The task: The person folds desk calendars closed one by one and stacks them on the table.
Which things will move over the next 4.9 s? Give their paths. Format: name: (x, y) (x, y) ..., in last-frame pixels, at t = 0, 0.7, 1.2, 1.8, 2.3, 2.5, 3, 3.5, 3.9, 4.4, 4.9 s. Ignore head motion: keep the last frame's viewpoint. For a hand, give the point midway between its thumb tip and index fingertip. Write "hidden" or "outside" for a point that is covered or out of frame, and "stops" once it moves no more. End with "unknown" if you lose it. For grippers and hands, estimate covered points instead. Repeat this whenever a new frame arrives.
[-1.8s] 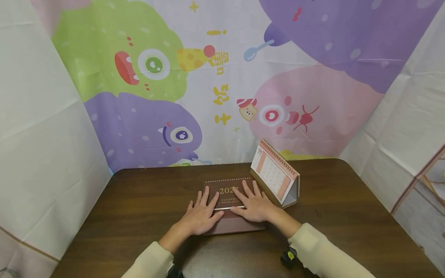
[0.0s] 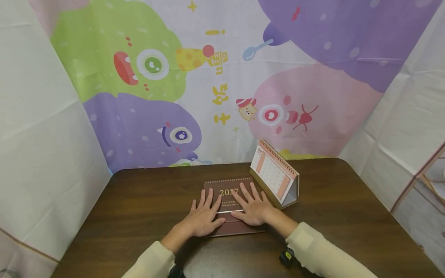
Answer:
maroon 2027 desk calendar: (231, 206) (231, 206) (231, 206) (231, 207) (231, 206) (231, 205) (232, 204) (229, 201) (228, 203) (220, 204) (208, 206)

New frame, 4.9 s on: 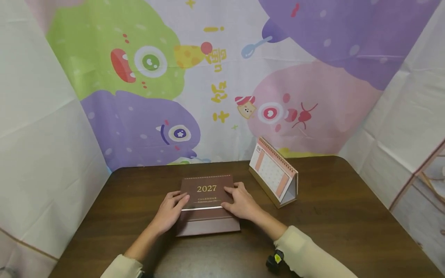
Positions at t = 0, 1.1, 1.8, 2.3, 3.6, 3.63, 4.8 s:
maroon 2027 desk calendar: (207, 204) (179, 210) (163, 214) (153, 215) stops
left hand: (188, 191) (161, 193) (144, 195) (136, 197) (141, 198) (141, 198) (156, 176)
right hand: (220, 192) (197, 198) (180, 202) (171, 204) (173, 207) (173, 207) (181, 190)

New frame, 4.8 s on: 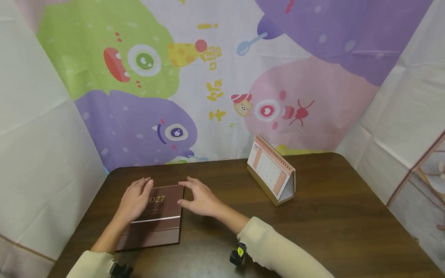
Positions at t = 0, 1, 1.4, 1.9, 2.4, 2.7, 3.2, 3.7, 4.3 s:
left hand: (153, 176) (176, 171) (184, 170) (194, 169) (206, 168) (213, 168) (225, 166) (235, 163) (242, 159)
right hand: (178, 189) (199, 188) (208, 186) (218, 183) (227, 187) (233, 189) (244, 187) (256, 189) (269, 191)

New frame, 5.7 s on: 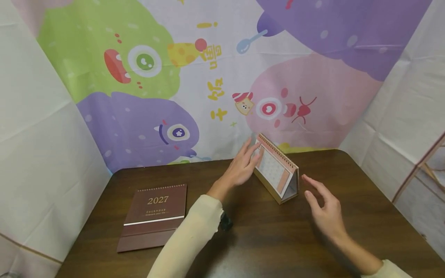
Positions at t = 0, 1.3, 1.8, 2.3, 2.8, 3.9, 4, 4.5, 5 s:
left hand: (257, 148) (265, 144) stops
right hand: (298, 181) (293, 181) (294, 180) (295, 179) (294, 179) (299, 172) (298, 170) (299, 164) (295, 163)

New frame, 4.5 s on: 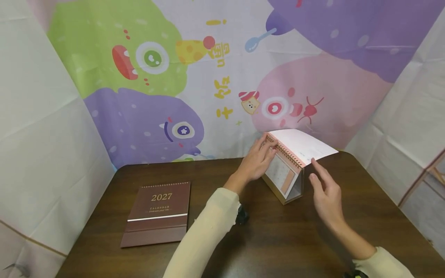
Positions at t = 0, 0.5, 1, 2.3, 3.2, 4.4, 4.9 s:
left hand: (271, 146) (271, 146) (260, 129) (240, 131) (232, 148) (250, 153) (261, 144)
right hand: (304, 165) (301, 164) (299, 165) (288, 175) (284, 183) (288, 185) (304, 177)

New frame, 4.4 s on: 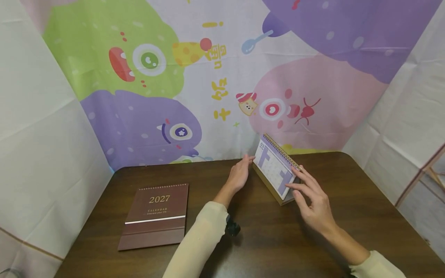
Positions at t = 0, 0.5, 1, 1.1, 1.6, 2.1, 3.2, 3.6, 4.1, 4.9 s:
left hand: (248, 154) (258, 145) (268, 146) (269, 147) stops
right hand: (285, 186) (301, 178) (299, 182) (298, 182) (298, 180) stops

